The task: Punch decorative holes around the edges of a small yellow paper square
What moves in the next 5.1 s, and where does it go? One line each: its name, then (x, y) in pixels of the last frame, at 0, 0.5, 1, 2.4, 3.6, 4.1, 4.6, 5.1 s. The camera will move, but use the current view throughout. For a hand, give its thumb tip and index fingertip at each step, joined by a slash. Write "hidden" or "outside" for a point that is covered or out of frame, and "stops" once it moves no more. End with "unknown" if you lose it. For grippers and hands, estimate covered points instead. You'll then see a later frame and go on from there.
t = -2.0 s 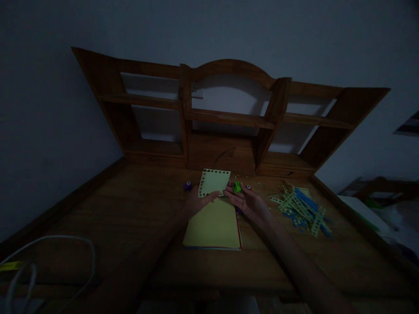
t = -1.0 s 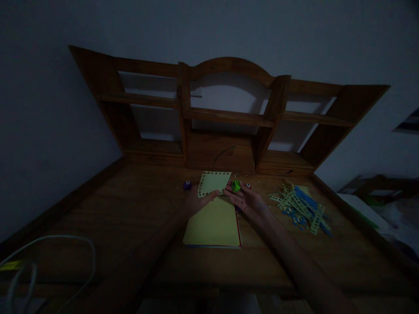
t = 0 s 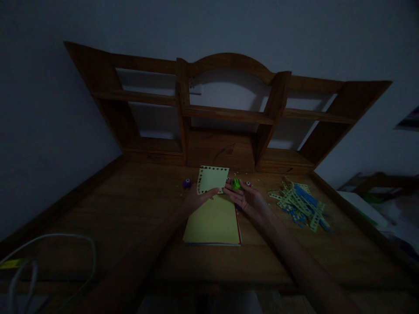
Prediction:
small yellow perforated paper square: (213, 180) (212, 181) (213, 183) (212, 178) (207, 169) (208, 170) (206, 170) (211, 175)
green craft punch: (236, 183) (236, 184) (236, 184) (237, 183) hidden hidden (256, 221) (241, 186)
left hand: (218, 190)/(215, 191) (218, 190)/(215, 190) (218, 192)/(216, 190) (215, 186)/(214, 188) (211, 182)/(208, 186) (211, 183)/(209, 185) (211, 182)/(211, 182) (218, 186)/(218, 182)

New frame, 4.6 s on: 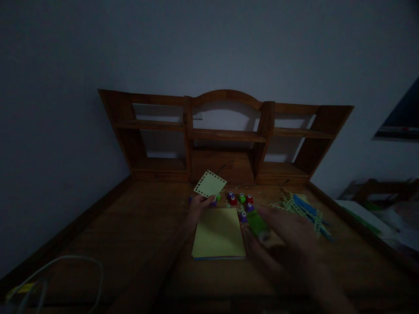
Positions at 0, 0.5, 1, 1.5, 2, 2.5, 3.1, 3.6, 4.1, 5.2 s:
green craft punch: (258, 226) (243, 198) stops
left hand: (215, 196)/(214, 197) (222, 200)/(222, 196) (223, 201)/(222, 199) (221, 200)/(221, 198) (221, 199)/(221, 200) (219, 198)/(219, 198) (218, 197)/(219, 199) (219, 198)/(220, 199) (219, 199)/(220, 199) (217, 196)/(218, 199)
right hand: (249, 223)/(246, 200) (241, 202)/(242, 192) (239, 204)/(238, 194) stops

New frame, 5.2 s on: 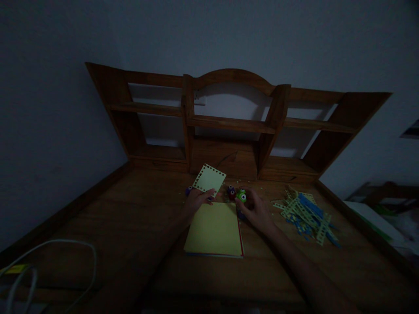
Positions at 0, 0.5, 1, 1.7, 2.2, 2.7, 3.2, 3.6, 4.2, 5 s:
green craft punch: (242, 197) (244, 193) (249, 188) (246, 190) (249, 190) (248, 189) (249, 191) (245, 193) (250, 194) (250, 195)
left hand: (215, 190)/(217, 193) (212, 187)/(215, 193) (212, 188)/(215, 193) (212, 188)/(215, 194) (212, 188)/(213, 199) (217, 195)/(220, 198) (219, 193)/(222, 199) (220, 193)/(222, 200) (215, 191)/(219, 197) (214, 190)/(217, 196)
right hand: (239, 200)/(240, 191) (241, 197)/(244, 187) (247, 193)/(251, 184) (246, 194)/(248, 185) (250, 195)/(248, 186) (247, 194)/(249, 185) (244, 195)/(248, 186) (241, 197)/(245, 187) (245, 195)/(246, 191) (245, 196)/(246, 194)

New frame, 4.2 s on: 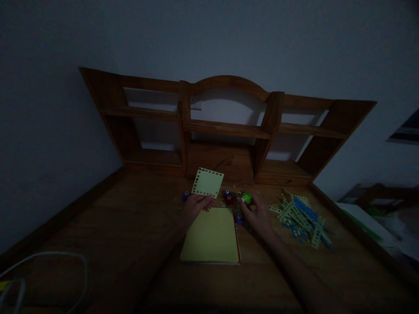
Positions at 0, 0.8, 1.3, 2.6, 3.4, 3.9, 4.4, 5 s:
small yellow perforated paper square: (208, 182) (207, 182) (209, 182) (214, 186) (220, 192) (220, 193) (218, 188) (220, 189)
left hand: (211, 196)/(215, 202) (211, 195)/(213, 201) (211, 196)/(213, 201) (216, 202)/(217, 207) (215, 197)/(219, 215) (212, 195)/(217, 216) (210, 194)/(215, 207) (209, 191)/(210, 212)
right hand: (241, 200)/(242, 196) (241, 201)/(242, 198) (243, 199)/(246, 190) (241, 203)/(232, 202) (239, 205)/(232, 202) (239, 205)/(233, 200) stops

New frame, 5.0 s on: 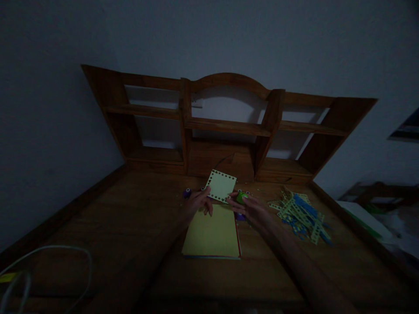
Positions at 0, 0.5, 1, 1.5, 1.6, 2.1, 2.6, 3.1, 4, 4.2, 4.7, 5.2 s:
small yellow perforated paper square: (221, 186) (220, 186) (217, 192) (221, 184) (222, 181) (219, 183) (217, 182) (220, 184) (227, 187) (227, 186) (228, 186) (230, 190)
green craft punch: (242, 197) (243, 196) (242, 198) (243, 196) (244, 195) (238, 200) (238, 200) (231, 205) stops
left hand: (210, 188)/(211, 208) (211, 189)/(215, 203) (205, 187)/(211, 193) (206, 186)/(215, 196) (215, 193)/(220, 199) (213, 192)/(214, 199) (213, 192)/(214, 194) (220, 198)/(219, 197) (222, 201)/(222, 198) (222, 201)/(221, 198) (222, 200)/(222, 202) (221, 199)/(220, 207)
right hand: (243, 198)/(236, 196) (246, 196)/(237, 193) (242, 199)/(235, 196) (245, 197)/(238, 195) (246, 196)/(240, 195) (240, 203)/(231, 198) (235, 205)/(230, 199) (227, 212)/(227, 203) (226, 214)/(230, 212) (226, 214)/(228, 209) (228, 212)/(230, 210) (230, 210)/(231, 212)

